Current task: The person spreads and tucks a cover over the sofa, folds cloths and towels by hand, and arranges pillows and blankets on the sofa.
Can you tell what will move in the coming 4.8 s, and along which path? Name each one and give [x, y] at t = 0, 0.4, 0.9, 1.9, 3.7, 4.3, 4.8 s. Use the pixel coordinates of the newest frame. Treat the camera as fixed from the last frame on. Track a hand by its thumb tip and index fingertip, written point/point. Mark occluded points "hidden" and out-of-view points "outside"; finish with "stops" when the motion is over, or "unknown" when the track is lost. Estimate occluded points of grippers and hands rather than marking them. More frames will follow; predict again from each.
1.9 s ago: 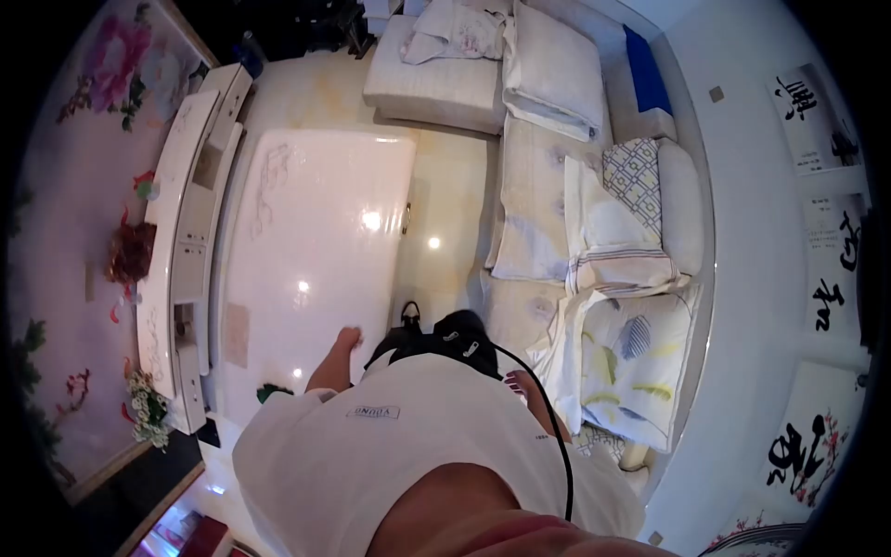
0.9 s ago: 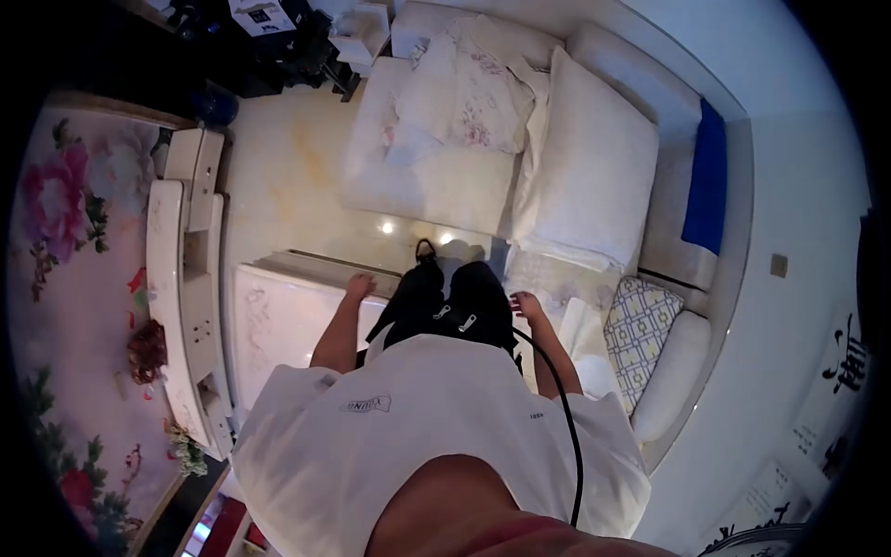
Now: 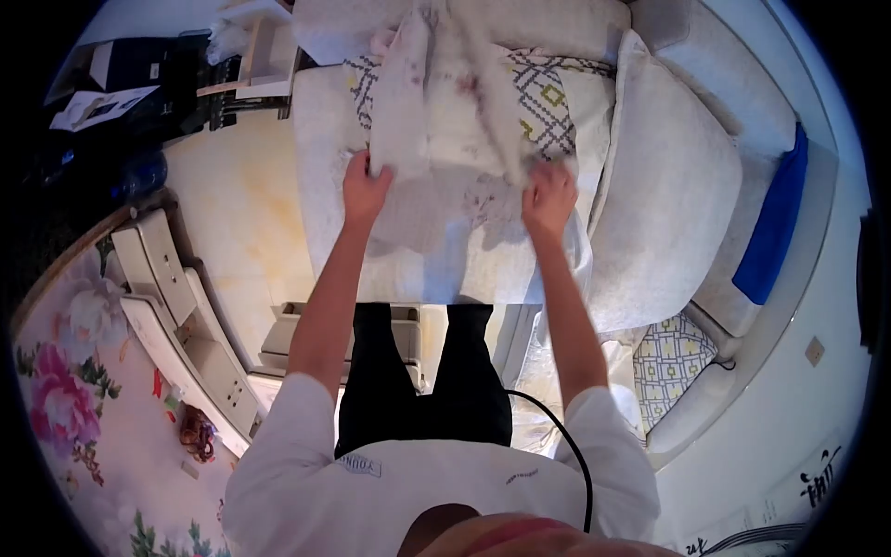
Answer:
floral quilted sofa cover: [445, 132] [447, 255] [437, 234] [437, 234] [437, 234] [454, 230] [466, 250]
large white cushion: [668, 188] [668, 188] [648, 223] [709, 257] [734, 291] [745, 264] [743, 279]
left hand: [390, 169]/[375, 153] [366, 297]/[365, 282] [448, 322]/[440, 316] [741, 322]/[731, 318] [803, 292]/[812, 289] [497, 306]/[476, 291] [427, 281]/[426, 269]
right hand: [534, 187]/[535, 176] [539, 281]/[535, 273] [566, 336]/[600, 335] [712, 372]/[745, 354] [772, 348]/[777, 348] [767, 351]/[774, 356] [555, 232]/[547, 236]

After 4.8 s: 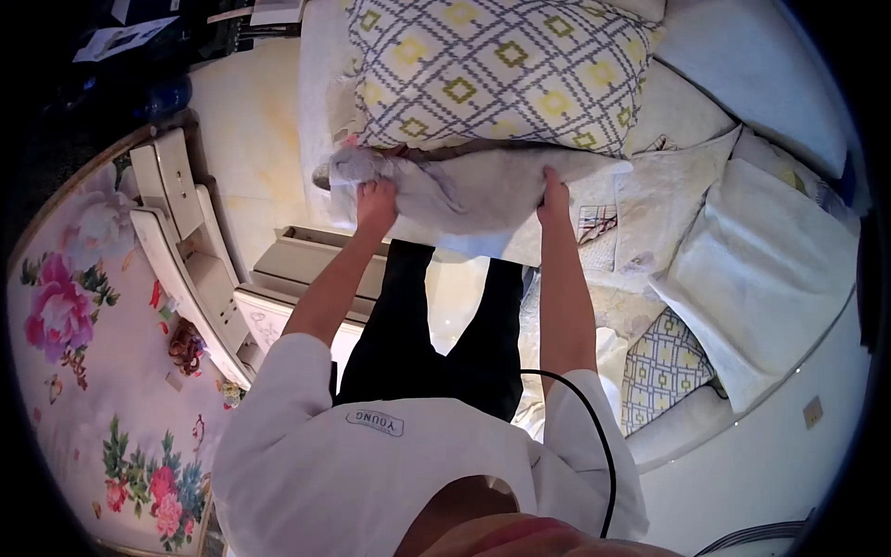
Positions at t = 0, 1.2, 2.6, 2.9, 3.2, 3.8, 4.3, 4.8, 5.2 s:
floral quilted sofa cover: [459, 188] [475, 229] [430, 44] stops
geometric patterned pillow: [494, 72] [494, 72] [503, 182] [506, 322] [514, 301] [546, 286] [557, 292] stops
pink cloth: outside outside [453, 19] [518, 139] [484, 151] [579, 181] [513, 249] [563, 339] [563, 339]
cream towel with striped end: hidden hidden hidden hidden [386, 88] [386, 88] [386, 88] [386, 88] [345, 55]
left hand: [390, 200]/[391, 187] [379, 324]/[376, 310] [333, 129]/[343, 130] [416, 217]/[418, 217] [498, 206]/[493, 205] [571, 183]/[572, 190] [483, 354]/[490, 342] [533, 295]/[543, 286] [419, 92]/[415, 69]
right hand: [543, 171]/[537, 177] [605, 274]/[595, 268] [708, 238]/[695, 218] [616, 415]/[613, 396] [553, 403]/[550, 387] [526, 369]/[521, 362] [559, 320]/[560, 288] [532, 361]/[533, 351] [466, 237]/[459, 235]

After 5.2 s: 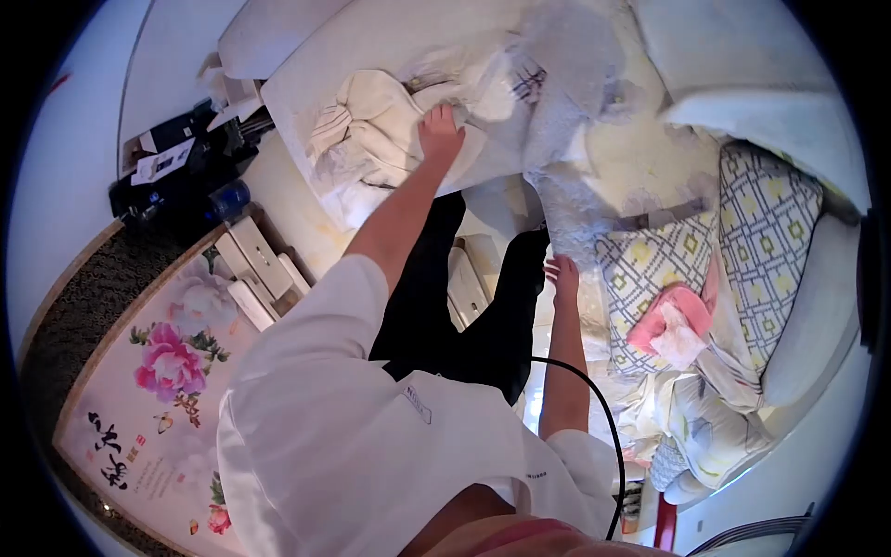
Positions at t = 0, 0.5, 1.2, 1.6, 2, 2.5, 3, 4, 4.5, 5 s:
floral quilted sofa cover: [445, 84] [445, 84] [445, 84] [445, 84] [445, 84] [496, 188] [440, 201] [412, 147] [359, 216] [354, 255]
cream towel with striped end: [379, 125] [366, 125] [680, 347] [702, 345] [708, 373] stops
left hand: [464, 133]/[450, 113] [380, 168]/[380, 154] [677, 292]/[692, 285] [698, 348]/[696, 338] [573, 285]/[573, 267] [461, 229]/[443, 197] [267, 218]/[252, 203] [406, 276]/[398, 269] [349, 277]/[378, 261] [326, 384]/[353, 369]
right hand: [561, 257]/[554, 256] [396, 179]/[395, 147] [671, 405]/[686, 404] [667, 405]/[672, 409] [628, 350]/[623, 347] [576, 143]/[570, 148] [679, 87]/[656, 81] [541, 228]/[534, 224] [408, 330]/[409, 318] [514, 222]/[490, 208]

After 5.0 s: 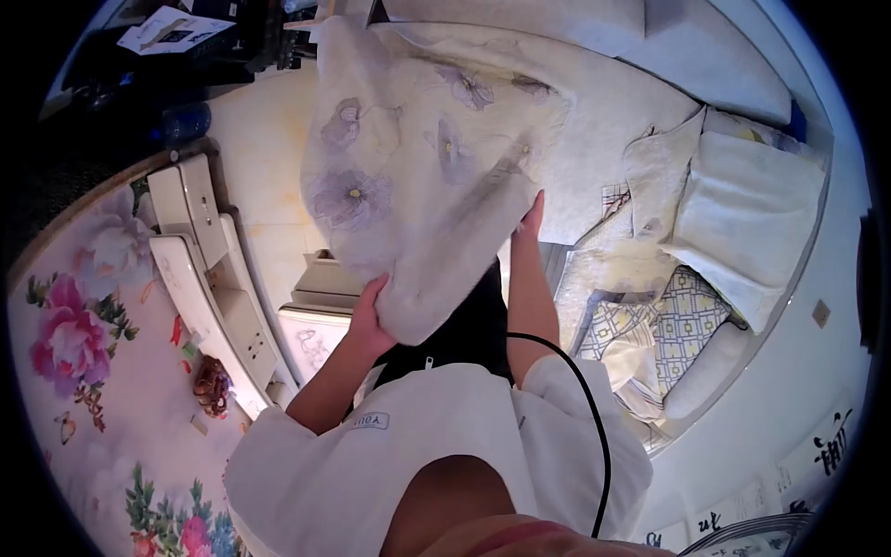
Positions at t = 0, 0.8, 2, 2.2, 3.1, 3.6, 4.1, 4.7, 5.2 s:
floral quilted sofa cover: [432, 167] [548, 121] [482, 129] [481, 132] [478, 138] [486, 130] [490, 148] [486, 146] [525, 124]

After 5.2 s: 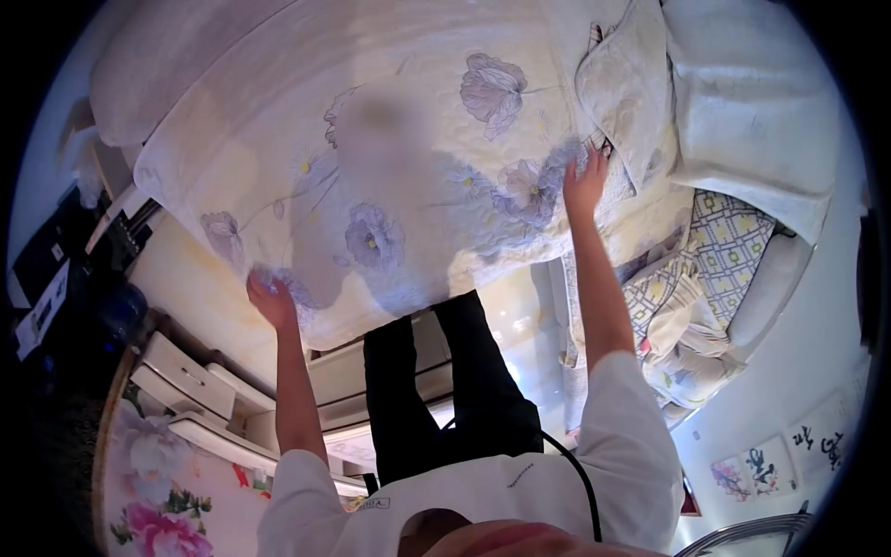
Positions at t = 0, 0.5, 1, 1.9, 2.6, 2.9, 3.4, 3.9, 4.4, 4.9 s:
floral quilted sofa cover: [383, 167] [386, 152] [363, 148] [257, 179] [251, 172] [261, 179] [257, 181] [252, 185] [239, 187] [277, 162]
left hand: [278, 277]/[254, 271] [316, 195]/[261, 183] [307, 194]/[262, 179] [173, 139]/[169, 142] [185, 128]/[179, 131] [187, 128]/[188, 134] [185, 126]/[189, 133] [179, 137]/[183, 140] [173, 151]/[157, 160] [174, 155]/[163, 168]
right hand: [571, 159]/[586, 151] [493, 104]/[521, 80] [473, 76]/[486, 45] [242, 75]/[257, 57] [212, 104]/[222, 85] [208, 110]/[222, 91] [200, 127]/[207, 111] [194, 119]/[209, 103] [193, 119]/[206, 103] [197, 127]/[206, 108]

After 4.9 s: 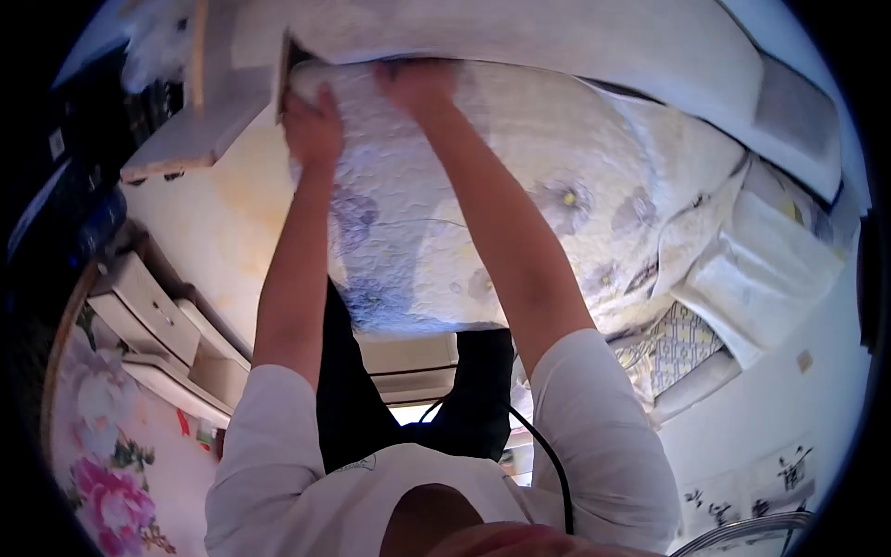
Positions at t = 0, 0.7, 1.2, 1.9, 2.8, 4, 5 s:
floral quilted sofa cover: [494, 202] [548, 199] [555, 201] [585, 194] [560, 192] [513, 204] [484, 214]
left hand: [333, 88]/[293, 90] [616, 103]/[609, 78] [612, 93]/[599, 80] [608, 90]/[596, 78] [609, 92]/[600, 77] [515, 98]/[518, 73] [324, 237]/[313, 231]
right hand: [393, 79]/[410, 61] [609, 88]/[620, 81] [636, 101]/[635, 93] [666, 126]/[676, 110] [658, 94]/[666, 80] [670, 112]/[681, 105] [461, 320]/[450, 317]

